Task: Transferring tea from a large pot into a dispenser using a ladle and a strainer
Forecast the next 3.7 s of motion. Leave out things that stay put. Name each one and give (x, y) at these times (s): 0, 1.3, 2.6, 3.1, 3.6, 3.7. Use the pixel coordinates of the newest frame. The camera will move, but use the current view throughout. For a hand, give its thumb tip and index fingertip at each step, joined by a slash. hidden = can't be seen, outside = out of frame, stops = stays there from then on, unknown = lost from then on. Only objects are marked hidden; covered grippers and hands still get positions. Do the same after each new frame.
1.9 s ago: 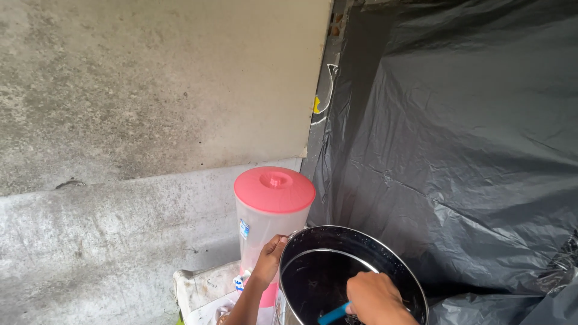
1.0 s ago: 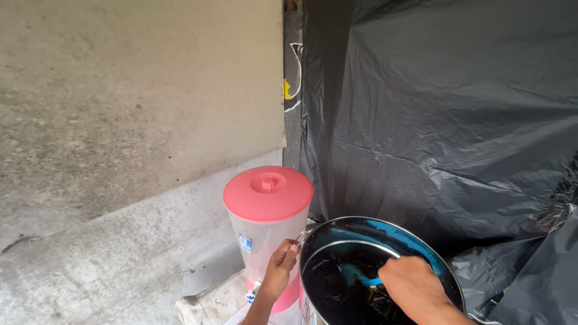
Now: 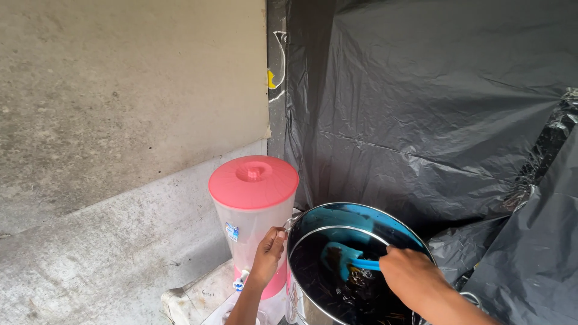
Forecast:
blue plastic ladle: (354, 263) (343, 261) (351, 256) (343, 250) (347, 253) (340, 250)
left hand: (282, 232)/(286, 242) (280, 230)/(284, 242) (281, 231)/(285, 241) (281, 230)/(285, 241) (274, 232)/(284, 227) (272, 231)/(278, 230)
right hand: (402, 269)/(395, 280) (390, 279)/(368, 271) (407, 308)/(381, 249) (388, 291)/(373, 256) (400, 294)/(381, 254) (411, 301)/(382, 247)

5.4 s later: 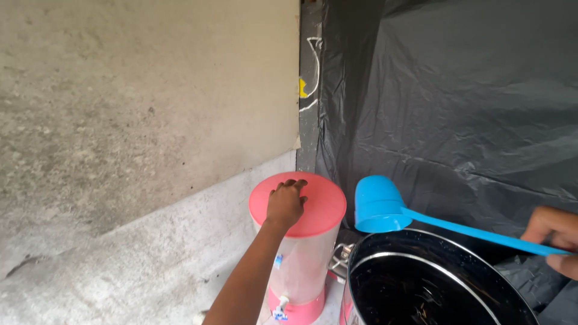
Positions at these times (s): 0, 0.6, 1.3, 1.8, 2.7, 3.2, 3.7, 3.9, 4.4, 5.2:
blue plastic ladle: (424, 218) (402, 199) (342, 193) (307, 217) (294, 273) (256, 216) stops
round pink dispenser lid: (298, 201) (294, 198) (243, 202) (242, 214) (245, 223) (240, 254) (207, 273) (217, 292) (283, 323) (266, 323)
left hand: (302, 198)/(304, 182) (292, 192)/(294, 194) (242, 194)/(243, 192) (245, 207)/(239, 198) (243, 215)/(239, 207) (231, 243)/(235, 232) (210, 274)/(219, 268) (209, 304)/(224, 297) outside outside
right hand: (545, 260)/(527, 254) (493, 222)/(477, 228) (392, 202)/(391, 208) (329, 216)/(328, 219) (302, 227)/(308, 232) (285, 237)/(302, 232) (296, 229)/(289, 222) (293, 232)/(285, 222) (274, 238)/(279, 231) (290, 305)/(295, 295)

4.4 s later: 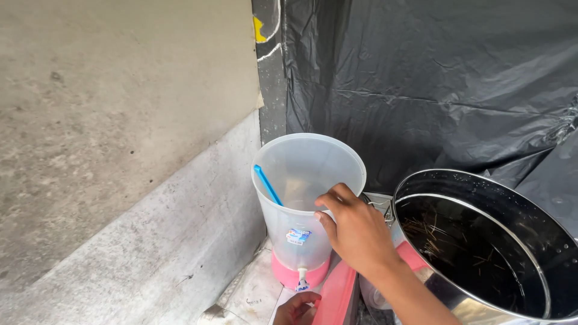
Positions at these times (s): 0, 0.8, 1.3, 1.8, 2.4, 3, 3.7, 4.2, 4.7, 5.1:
round pink dispenser lid: (336, 298) (350, 314) (354, 290) (352, 259) (349, 245) (351, 244) (349, 242) (347, 263) stops
left hand: (317, 304)/(321, 299) (333, 304)/(337, 293) (333, 283)/(334, 273) (336, 265)/(335, 259) (333, 259)/(336, 257) (328, 257)/(336, 253) (329, 277)/(340, 271) (316, 273)/(326, 273) (298, 270)/(306, 266) (285, 230)/(290, 233)
right hand: (321, 216)/(321, 207) (347, 280)/(350, 268) (339, 289)/(347, 265) (347, 296)/(346, 264) (335, 282)/(338, 263) (330, 276)/(334, 260) (327, 273)/(327, 262) (317, 283)/(327, 263) (297, 269)/(300, 252) (295, 202)/(291, 198)

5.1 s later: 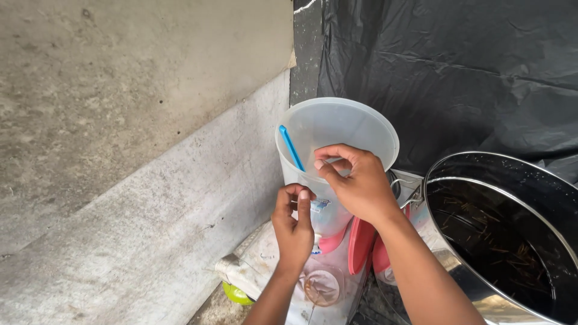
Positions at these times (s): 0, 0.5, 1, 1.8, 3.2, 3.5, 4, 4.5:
blue plastic ladle: (295, 156) (295, 156) (295, 156) (295, 156) (295, 156) (304, 155) (316, 153) (328, 151)
cloth strainer with wire handle: (322, 287) (322, 287) (322, 287) (322, 274) (332, 184) (323, 116) (293, 102) (338, 81)
left hand: (303, 192)/(308, 196) (312, 272)/(313, 271) (304, 297)/(297, 301) (300, 306)/(304, 310) (265, 240)/(269, 263) (270, 182)/(273, 208) (267, 166)/(271, 186) (306, 140)/(316, 153)
right hand: (318, 163)/(314, 158) (303, 267)/(304, 264) (321, 303)/(314, 296) (327, 309)/(325, 302) (324, 115)/(325, 134) (319, 103)/(320, 120) (314, 106)/(317, 118) (339, 104)/(343, 113)

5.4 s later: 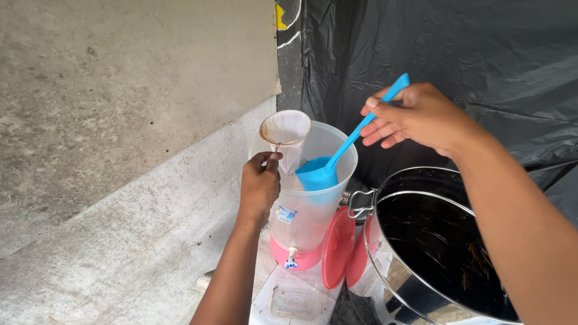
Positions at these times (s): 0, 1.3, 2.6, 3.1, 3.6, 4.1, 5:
blue plastic ladle: (343, 149) (516, 213) (446, 257) (445, 249) (475, 229) (471, 232) (460, 255)
cloth strainer with wire handle: (285, 131) (296, 150) (304, 154) stops
left hand: (274, 157)/(283, 159) (277, 172)/(278, 179) (287, 168)/(286, 176) (286, 170)/(287, 178) stops
right hand: (365, 105)/(364, 110) outside (512, 266)/(504, 260) (521, 259)/(515, 258) (559, 249)/(555, 259) (539, 253)/(551, 271) (511, 267)/(532, 283)

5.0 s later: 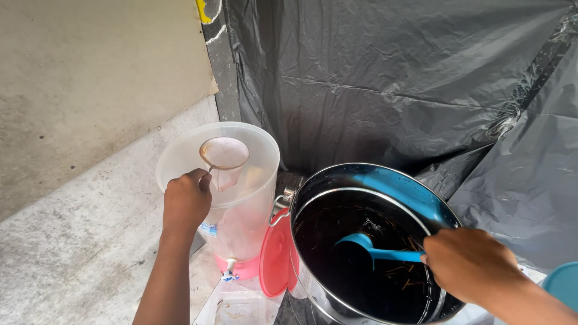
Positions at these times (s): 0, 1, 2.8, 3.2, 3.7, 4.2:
blue plastic ladle: (379, 253) (383, 233) (341, 132) (272, 118) (243, 116) (241, 120)
right hand: (426, 259)/(445, 273) (444, 223)/(485, 239) (412, 120)/(438, 141) (329, 111)/(348, 130) (298, 112)/(315, 128) (289, 120)/(312, 129)

